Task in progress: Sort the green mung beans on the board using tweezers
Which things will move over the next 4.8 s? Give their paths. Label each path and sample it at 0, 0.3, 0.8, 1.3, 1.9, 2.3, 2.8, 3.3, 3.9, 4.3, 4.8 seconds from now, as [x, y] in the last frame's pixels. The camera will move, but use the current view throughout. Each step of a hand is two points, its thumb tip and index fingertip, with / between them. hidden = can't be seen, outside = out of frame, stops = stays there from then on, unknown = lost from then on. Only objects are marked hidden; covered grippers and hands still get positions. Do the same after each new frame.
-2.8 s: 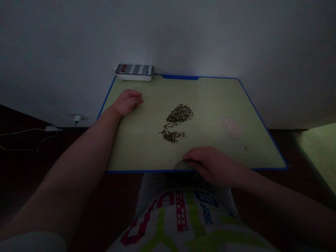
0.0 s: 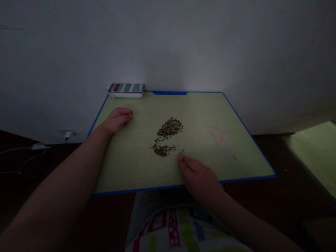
small flat metal scraper: [181, 155] [183, 158] [194, 145] [195, 147] [178, 160] [183, 148] [201, 140] [186, 141] [202, 134] [187, 141] [177, 153]
right hand: [187, 170]/[178, 159] [189, 171]/[180, 162] [198, 156]/[191, 147] [204, 155]/[196, 148] [189, 171]/[177, 164] [189, 160]/[182, 151] [205, 150]/[198, 142] [190, 151]/[183, 143] [206, 142]/[200, 134] [196, 148]/[185, 142] [187, 164]/[176, 157]

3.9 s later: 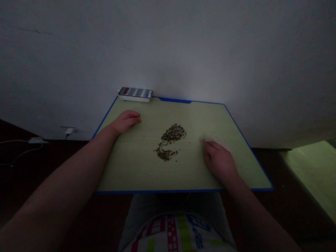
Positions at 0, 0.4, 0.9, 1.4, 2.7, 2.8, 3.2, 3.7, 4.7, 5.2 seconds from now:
small flat metal scraper: [204, 141] [189, 148] [178, 158] [188, 151] [191, 147] [188, 148] [184, 154] [176, 153] [202, 143] [182, 150]
right hand: [207, 150]/[201, 142] [197, 155]/[187, 148] [188, 169]/[178, 162] [193, 163]/[185, 154] [199, 155]/[191, 148] [197, 157]/[188, 150] [193, 164]/[183, 157] [183, 163]/[173, 156] [206, 150]/[200, 143] [193, 155]/[182, 150]

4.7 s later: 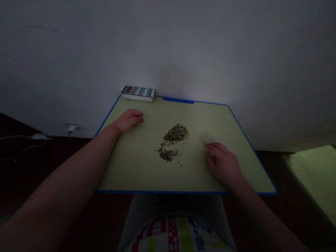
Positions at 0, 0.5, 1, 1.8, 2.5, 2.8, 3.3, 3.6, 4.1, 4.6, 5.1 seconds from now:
small flat metal scraper: [205, 144] [185, 150] [186, 150] [182, 153] [188, 162] [184, 158] [189, 164] [185, 164] [201, 145] [183, 161] [186, 171]
right hand: [209, 151]/[203, 144] [196, 156]/[185, 151] [197, 155]/[186, 152] [197, 158]/[184, 156] [202, 167]/[189, 164] [198, 162]/[186, 161] [204, 168]/[190, 166] [200, 168]/[187, 166] [204, 154]/[198, 148] [198, 168]/[185, 165] [202, 176]/[189, 174]

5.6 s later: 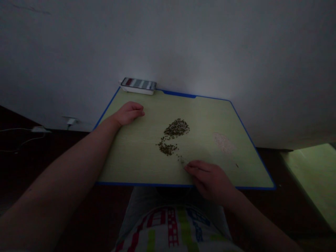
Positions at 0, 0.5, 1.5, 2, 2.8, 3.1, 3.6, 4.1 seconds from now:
small flat metal scraper: [183, 165] [188, 157] [180, 164] [189, 153] [178, 153] [191, 150] [178, 150] [185, 152]
right hand: [197, 176]/[184, 169] [199, 167]/[188, 159] [192, 174]/[180, 166] [197, 166]/[188, 157] [184, 166]/[175, 159] [196, 161]/[188, 153] [184, 163]/[175, 154] [190, 163]/[182, 154]

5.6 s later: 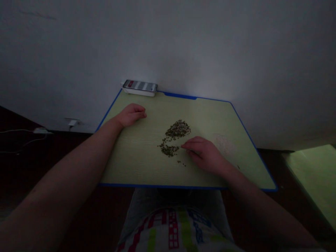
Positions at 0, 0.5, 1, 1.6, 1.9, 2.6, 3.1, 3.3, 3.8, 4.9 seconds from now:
small flat metal scraper: [182, 147] [188, 162] [190, 160] [188, 167] [186, 168] [185, 162] [183, 164] [182, 160] [179, 168] [177, 176]
right hand: [191, 150]/[180, 148] [201, 165]/[188, 164] [201, 161]/[191, 161] [202, 169]/[191, 169] [200, 172]/[188, 171] [198, 169]/[187, 165] [196, 169]/[184, 167] [193, 162]/[183, 160] [188, 166]/[180, 166] [187, 176]/[179, 173]

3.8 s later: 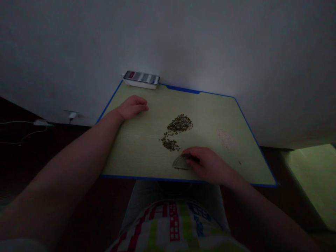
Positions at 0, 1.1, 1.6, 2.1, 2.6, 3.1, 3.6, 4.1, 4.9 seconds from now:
small flat metal scraper: [181, 162] [179, 169] [181, 155] [185, 150] [184, 147] [191, 142] [185, 153] [185, 149] [186, 142]
right hand: [189, 161]/[181, 160] [189, 170]/[181, 166] [192, 168]/[180, 159] [193, 162]/[185, 154] [191, 160]/[183, 151] [197, 150]/[189, 143] [197, 164]/[185, 157] [193, 160]/[184, 152] [192, 152]/[184, 145]

